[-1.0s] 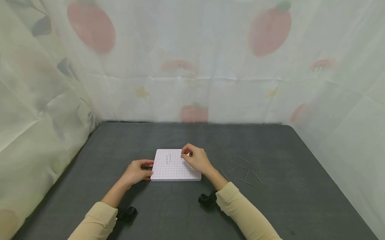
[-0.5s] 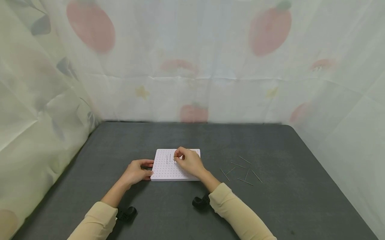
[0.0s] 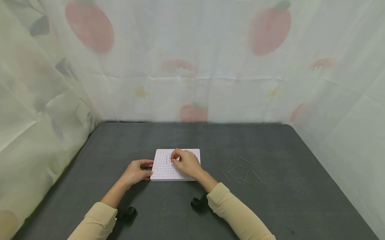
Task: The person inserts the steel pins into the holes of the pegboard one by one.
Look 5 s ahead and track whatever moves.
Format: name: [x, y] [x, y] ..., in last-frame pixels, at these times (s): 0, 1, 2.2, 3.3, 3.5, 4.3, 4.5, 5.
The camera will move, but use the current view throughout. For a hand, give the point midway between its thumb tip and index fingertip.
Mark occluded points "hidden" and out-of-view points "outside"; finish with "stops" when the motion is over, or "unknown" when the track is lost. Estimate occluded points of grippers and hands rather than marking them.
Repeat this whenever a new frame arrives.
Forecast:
right hand: [168, 161] [168, 162] [200, 152] [235, 150] [238, 153] [241, 159] stops

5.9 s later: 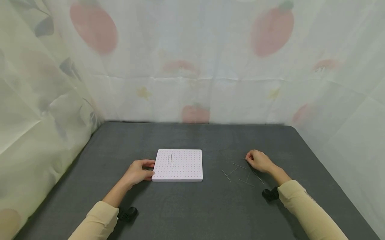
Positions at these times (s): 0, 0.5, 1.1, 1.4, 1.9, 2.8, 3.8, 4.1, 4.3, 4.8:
thin steel pin: [246, 160] [243, 154] [230, 149] [223, 149] [209, 149] [188, 153] [176, 154] [173, 153] stops
right hand: [243, 160] [240, 153] [226, 149] [219, 149] [206, 148] [184, 151] [172, 153] [169, 152] stops

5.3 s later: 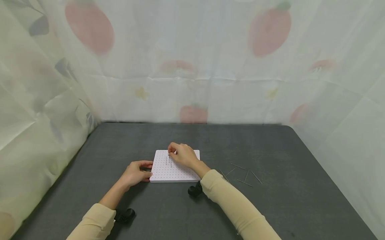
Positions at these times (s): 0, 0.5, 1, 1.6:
right hand: [165, 154] [165, 154] [172, 152] [187, 149]

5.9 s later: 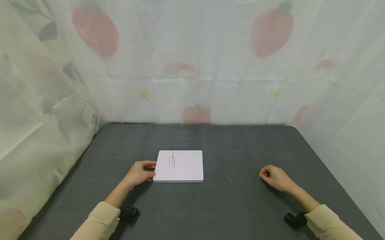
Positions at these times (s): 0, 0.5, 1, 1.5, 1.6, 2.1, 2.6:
thin steel pin: [259, 176] [255, 171] [246, 163] [236, 159] [234, 158] [224, 155] hidden
right hand: [257, 178] [252, 172] [243, 163] [234, 158] [232, 156] [221, 153] unknown

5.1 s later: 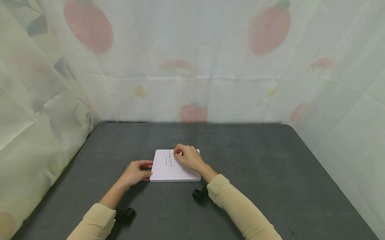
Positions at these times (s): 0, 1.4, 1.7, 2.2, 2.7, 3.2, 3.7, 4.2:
right hand: [170, 156] [177, 155] [182, 156] [195, 159] [215, 160] [228, 166] [239, 171] [243, 175]

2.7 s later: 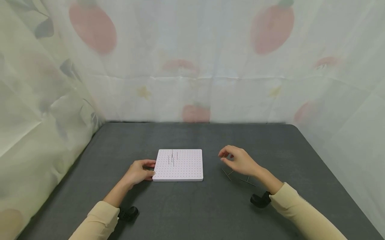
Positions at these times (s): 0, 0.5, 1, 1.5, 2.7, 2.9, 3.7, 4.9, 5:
thin steel pin: [248, 178] [248, 178] [248, 178] [248, 178] [250, 175] [250, 174] [249, 170] [231, 160] [229, 160]
right hand: [217, 160] [230, 166] [242, 171] [245, 176] [247, 177] [247, 177] [246, 171] [227, 159] [225, 158]

